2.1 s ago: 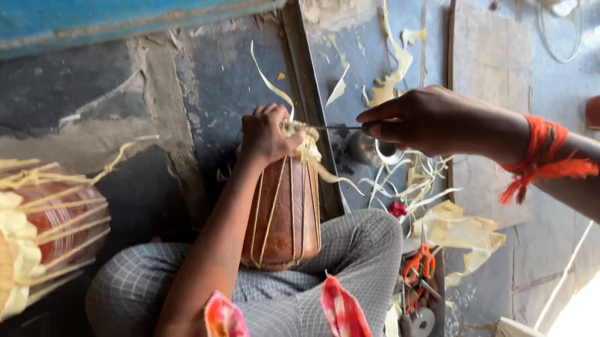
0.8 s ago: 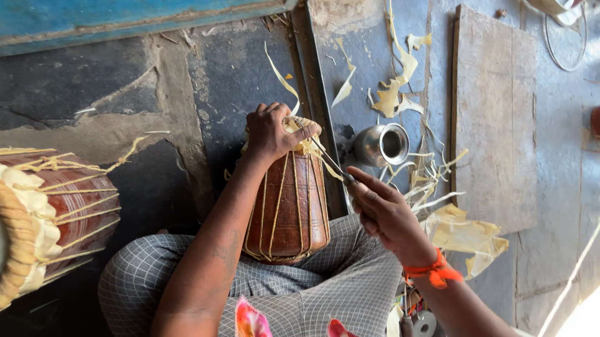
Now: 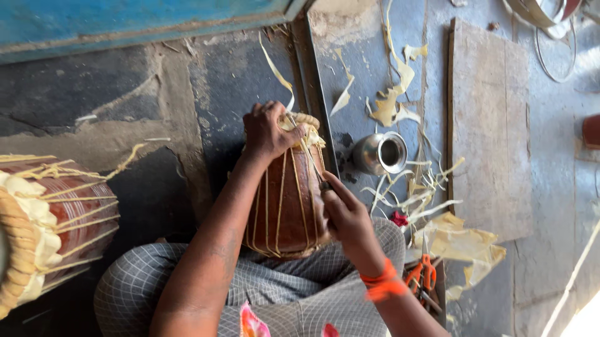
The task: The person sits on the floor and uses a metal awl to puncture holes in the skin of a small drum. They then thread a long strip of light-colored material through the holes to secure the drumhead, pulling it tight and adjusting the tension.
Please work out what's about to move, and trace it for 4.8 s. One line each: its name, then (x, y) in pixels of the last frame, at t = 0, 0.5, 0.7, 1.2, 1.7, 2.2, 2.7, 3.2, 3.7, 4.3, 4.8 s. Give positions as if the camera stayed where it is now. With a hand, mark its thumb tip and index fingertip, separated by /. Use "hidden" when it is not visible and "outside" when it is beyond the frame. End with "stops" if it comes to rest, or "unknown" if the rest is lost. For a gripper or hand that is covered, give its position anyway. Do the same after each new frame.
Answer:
small brown drum with braided rim: (286, 187) (283, 183) (290, 176) (297, 207) (313, 232) (318, 234) (318, 236) (317, 229) (319, 221) (321, 223) (310, 188)
metal awl with wooden handle: (325, 187) (325, 198) (312, 231) (302, 249) (313, 274) (313, 274) (313, 274) (313, 274) (313, 274) (313, 274) (321, 243)
long pale hide strip: (279, 77) (293, 218) (313, 211) (303, 226) (321, 261) (323, 264) (325, 240) (327, 248) (323, 236) (331, 241) (319, 218)
left hand: (304, 127)/(283, 116) (316, 125)/(293, 121) (337, 178)/(313, 158) (323, 193)/(316, 186) (332, 250)/(339, 243) (337, 242)/(328, 237) (343, 259)/(328, 243) (339, 251)/(330, 238) (333, 236)/(322, 231) (342, 245)/(332, 241) (340, 162)/(327, 152)
right hand: (335, 189)/(330, 170) (333, 211)/(318, 202) (311, 227)/(303, 229) (299, 248)/(295, 246) (342, 257)/(328, 259) (353, 253)/(357, 246) (344, 248)/(350, 237) (345, 257)/(367, 233) (350, 249)/(360, 229) (339, 234)/(345, 232) (321, 256)/(309, 239)

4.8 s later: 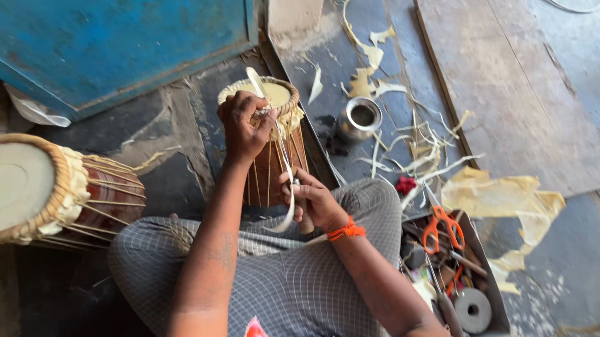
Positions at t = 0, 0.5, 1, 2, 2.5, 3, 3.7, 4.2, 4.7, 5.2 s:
small brown drum with braided rim: (265, 139) (279, 142) (286, 157) (268, 148) (264, 139) (268, 141) (267, 147) (272, 144) (267, 141) (264, 140)
metal awl with wooden handle: (295, 184) (314, 180) (335, 201) (329, 297) (329, 297) (329, 297) (332, 280) (338, 125) (302, 128) (335, 109)
long pale hide strip: (286, 164) (298, 81) (319, 100) (287, 171) (308, 193) (296, 190) (302, 200) stops
left hand: (277, 112)/(267, 110) (303, 111)/(299, 104) (315, 133)/(314, 130) (281, 166)/(276, 154) (281, 162)/(272, 152) (286, 165)/(281, 162) (289, 171)/(277, 149) (286, 165)/(278, 152) (289, 163)/(269, 124) (292, 165)/(248, 113)
right hand: (294, 191)/(284, 182) (310, 190)/(312, 181) (328, 210)/(326, 204) (295, 178)/(296, 174) (335, 218)/(333, 215) (302, 174)/(301, 167) (336, 271)/(331, 277) (323, 122)/(322, 136) (291, 108)/(295, 121) (280, 124)/(280, 120)

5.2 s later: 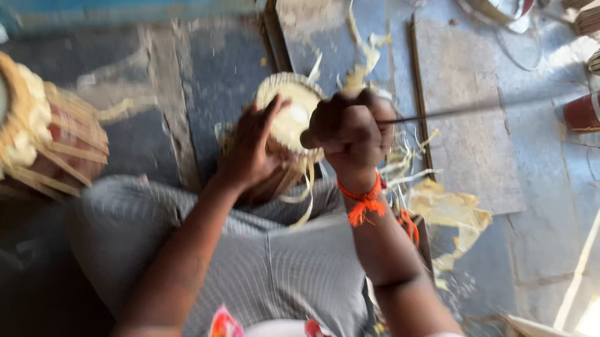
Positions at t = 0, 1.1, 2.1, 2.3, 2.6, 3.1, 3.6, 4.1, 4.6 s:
metal awl with wooden handle: (375, 124) (381, 117) (381, 100) (365, 102) (333, 88) (293, 107) (320, 108) (308, 100) (312, 104)
long pale hide strip: hidden hidden hidden hidden hidden hidden hidden (277, 212) (267, 190)
left hand: (299, 163)/(276, 99) (300, 156)/(279, 165) (300, 143)/(297, 133) (296, 142)/(295, 131) (293, 139)/(294, 126) (290, 141)/(290, 134) (311, 156)/(298, 141) (282, 150)/(274, 141) (266, 187)/(262, 185)
right hand: (316, 124)/(311, 118) (375, 115)/(383, 104) (442, 52)/(417, 57) (433, 36)/(410, 50) (387, 21)/(373, 34) (357, 39)/(355, 54) (362, 61)/(354, 69) (326, 26)/(321, 20) (318, 177)/(314, 172)

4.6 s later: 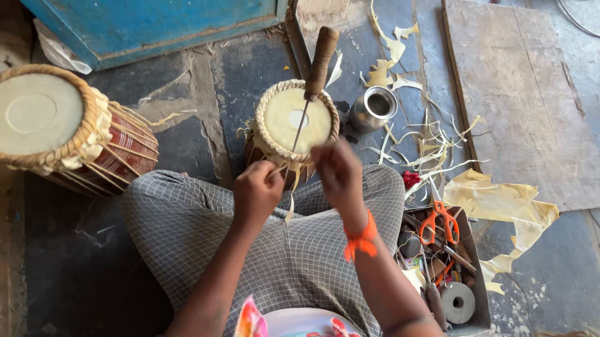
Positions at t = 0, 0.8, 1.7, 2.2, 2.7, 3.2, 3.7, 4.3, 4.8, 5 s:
long pale hide strip: (292, 198) (293, 199) (298, 200) (300, 195) (298, 199) (301, 199) (305, 192) stops
long pale hide strip: (277, 171) (284, 181) (276, 198) (282, 193) (274, 193) (276, 194) (278, 193) (276, 197) (281, 187) (288, 178)
left hand: (280, 171)/(277, 170) (287, 186)/(291, 187) (295, 202)/(300, 196) (298, 199)/(298, 194) (279, 175)/(278, 173) (281, 174)/(278, 173) (286, 177)/(286, 173) (286, 179)/(286, 174) (284, 176)/(277, 170) (286, 172)/(277, 161)
right hand: (321, 156)/(315, 151) (303, 215)/(292, 221) (305, 211)/(303, 203) (309, 199)/(312, 185) (303, 211)/(303, 203) (306, 217)/(303, 207) (309, 251)/(306, 245) (329, 301)/(312, 282) (307, 57)/(326, 24) (309, 46)/(315, 19)

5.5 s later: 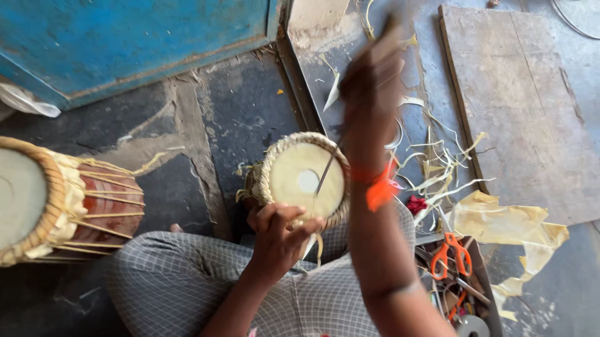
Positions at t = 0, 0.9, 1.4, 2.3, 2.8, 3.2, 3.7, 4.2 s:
small brown drum with braided rim: (300, 184) (308, 170) (310, 170) (311, 174) (308, 174) (313, 173) (310, 174) (303, 183)
metal awl with wooden handle: (356, 103) outside outside outside outside outside (464, 255) (410, 123)
long pale hide strip: (307, 245) (308, 235) (347, 180) (359, 198) (356, 216) (321, 155) stops
left hand: (309, 223)/(320, 218) (311, 221)/(308, 204) (313, 222)/(310, 207) (316, 226)/(312, 207) (318, 218)/(307, 203) (314, 227)/(307, 209) (314, 222)/(306, 204) (317, 205)/(311, 189)
right hand: (320, 88)/(322, 50) (316, 215)/(321, 206) (355, 187)/(338, 175) (329, 201)/(327, 200) (318, 201)/(318, 197) (365, 228)/(358, 222) (443, 280)/(443, 242) (411, 114)/(421, 107)

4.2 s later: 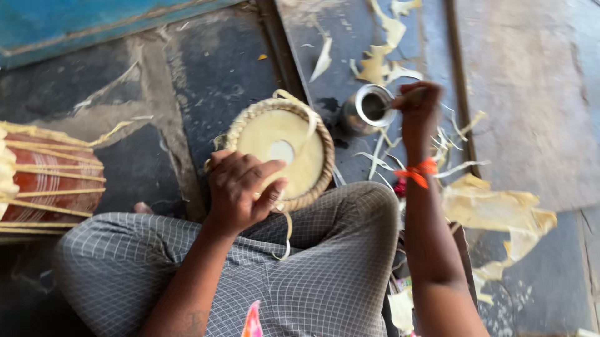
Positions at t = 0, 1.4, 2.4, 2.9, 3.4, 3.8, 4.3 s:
metal awl with wooden handle: (401, 101) (286, 117) (269, 104) (298, 113) (272, 140) (283, 129) (283, 129)
long pale hide strip: (288, 236) (288, 236) (288, 236) (288, 236) (288, 236) (269, 231) (260, 242)
left hand: (286, 181)/(281, 163) (278, 163)/(275, 163) (272, 154)/(269, 158) (269, 156)/(266, 156) (267, 160)/(262, 164) (246, 195)/(240, 199) (258, 223)/(267, 220)
right hand: (404, 92)/(416, 85) (370, 29)/(341, 62) (273, 29)/(267, 71) (323, 18)/(315, 55) (260, 32)/(231, 42) (265, 252)/(259, 247) (283, 258)/(280, 259)

